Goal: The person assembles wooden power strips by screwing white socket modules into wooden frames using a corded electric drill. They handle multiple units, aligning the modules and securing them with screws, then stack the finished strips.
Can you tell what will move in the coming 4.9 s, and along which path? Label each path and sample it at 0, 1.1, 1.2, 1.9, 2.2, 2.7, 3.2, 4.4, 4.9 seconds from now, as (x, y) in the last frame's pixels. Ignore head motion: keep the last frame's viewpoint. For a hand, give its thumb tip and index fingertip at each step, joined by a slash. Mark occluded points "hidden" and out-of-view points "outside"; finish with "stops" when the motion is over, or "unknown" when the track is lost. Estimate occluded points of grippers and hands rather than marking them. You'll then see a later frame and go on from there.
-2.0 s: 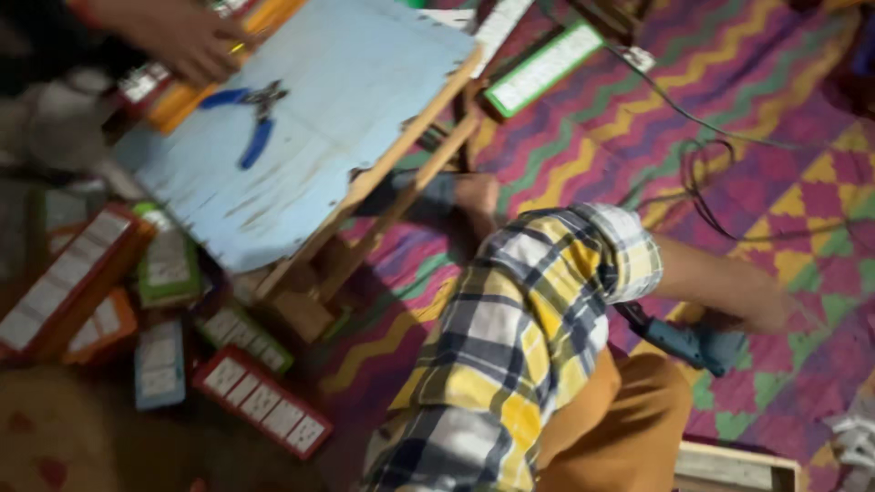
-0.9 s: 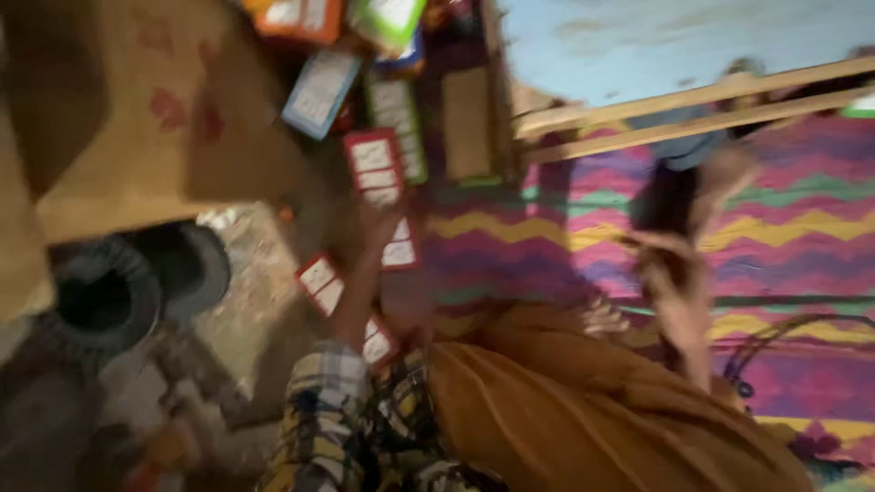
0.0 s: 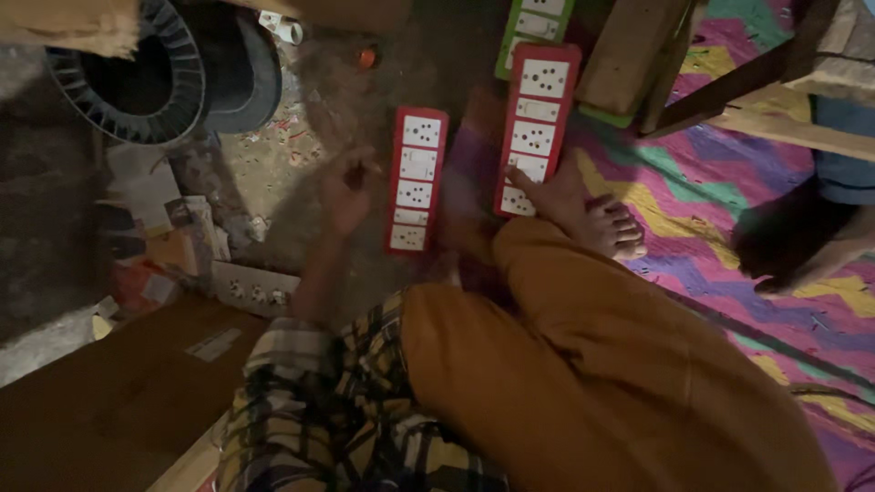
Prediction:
long red power strip: (536, 130) (463, 75) (449, 75) (563, 43) stops
long green power strip: (536, 30) (536, 30) (536, 30) (556, 94) (585, 112) (581, 126) (570, 105) (597, 119) (568, 109)
left hand: (387, 157)/(383, 140) (451, 119)/(445, 95) (450, 124)/(434, 91) (440, 102)/(433, 107) (436, 103)/(427, 102) (442, 95)/(438, 100) (443, 94)/(443, 93) (486, 123)/(485, 133) (451, 107)/(446, 124)
right hand: (510, 167)/(540, 153) (530, 111)/(549, 77) (503, 62)/(569, 9) (542, 176)/(572, 144) (626, 189)/(595, 166) (602, 177)/(573, 170) (591, 186)/(559, 159) (569, 188)/(530, 132) (534, 173)/(493, 134)

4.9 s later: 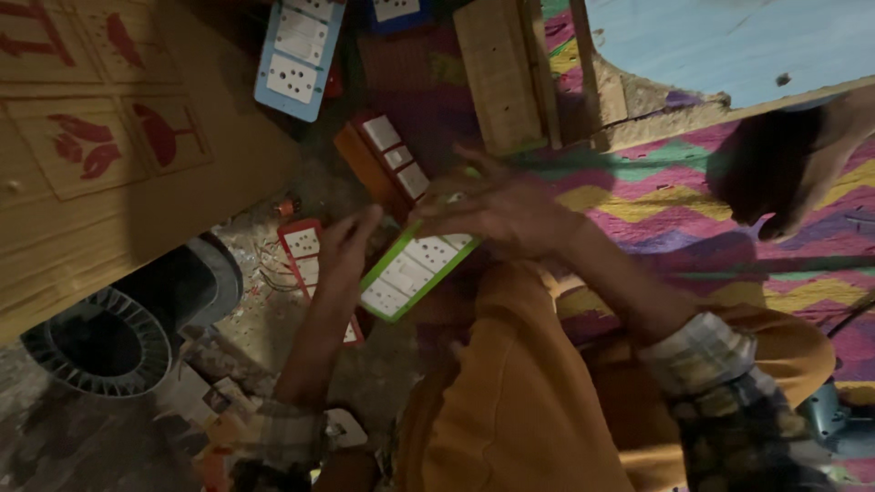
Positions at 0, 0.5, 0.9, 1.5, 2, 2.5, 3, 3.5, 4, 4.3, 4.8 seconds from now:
long green power strip: (424, 257) (411, 234) (302, 210) stops
short green power strip: (498, 77) (498, 77) (493, 82) (444, 155) (439, 176) (456, 177) (460, 177) (442, 175) (374, 198) stops
long red power strip: hidden hidden hidden hidden hidden hidden hidden hidden outside outside (379, 73)
small green screwdriver: hidden hidden hidden hidden (382, 198) (394, 202) (406, 206) (409, 221) (358, 259) (334, 252) (348, 225)
left hand: (377, 210)/(384, 220) (352, 238)/(365, 242) (353, 230)/(357, 230) (357, 228)/(353, 227) (353, 202)/(366, 213) (402, 188)/(400, 194) (398, 207)/(390, 203) (394, 242)/(385, 234) (317, 298)/(328, 308) (295, 290)/(302, 262) (323, 251)/(336, 234)
right hand: (477, 236)/(414, 234) (478, 215)/(493, 145) (511, 128)/(512, 133) (462, 217)/(495, 195) (468, 247)/(465, 247) (487, 253)/(486, 257) (496, 241)/(490, 246) (464, 178)/(462, 135) outside outside (393, 6)/outside

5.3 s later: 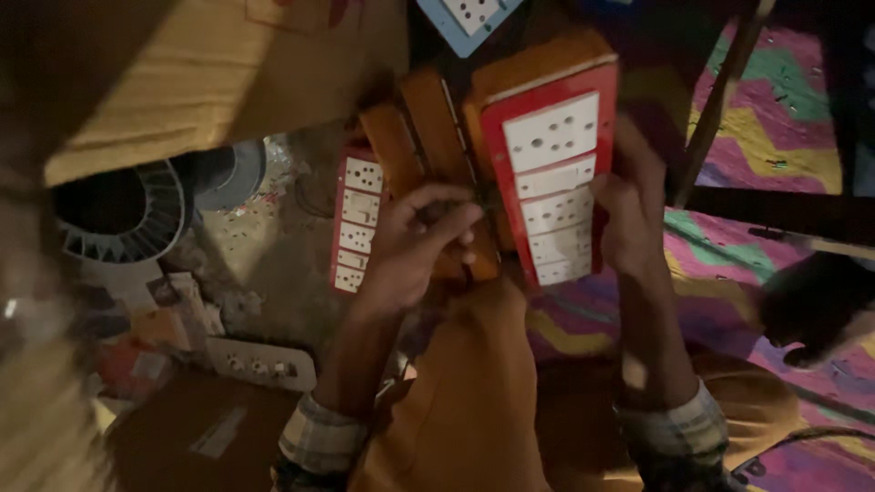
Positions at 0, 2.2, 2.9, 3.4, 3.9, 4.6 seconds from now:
long red power strip: (550, 178) (538, 98) stops
short green power strip: hidden hidden (526, 164) (513, 178) (534, 182) (496, 194)
small green screwdriver: (479, 208) (452, 206) (476, 209) (469, 225) (478, 216) hidden
left hand: (467, 212)/(470, 202) (420, 218)/(437, 200) (467, 210)/(468, 210) (471, 229)/(469, 215) (469, 209)/(467, 195) (471, 232)/(468, 215)

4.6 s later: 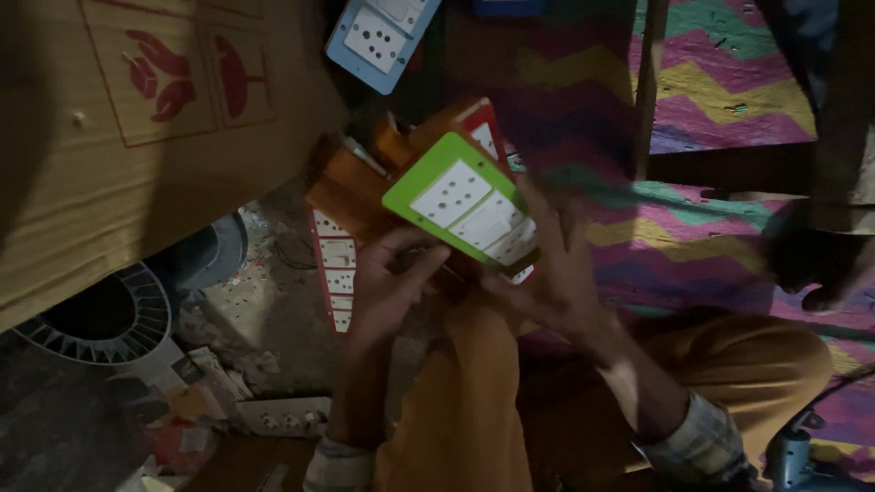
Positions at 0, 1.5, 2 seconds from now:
small orange socket box: hidden outside (461, 162)
left hand: (443, 251)/(440, 235) (414, 241)/(413, 245) (359, 243)/(385, 233)
right hand: (488, 278)/(525, 185) outside (472, 227)/(479, 106)

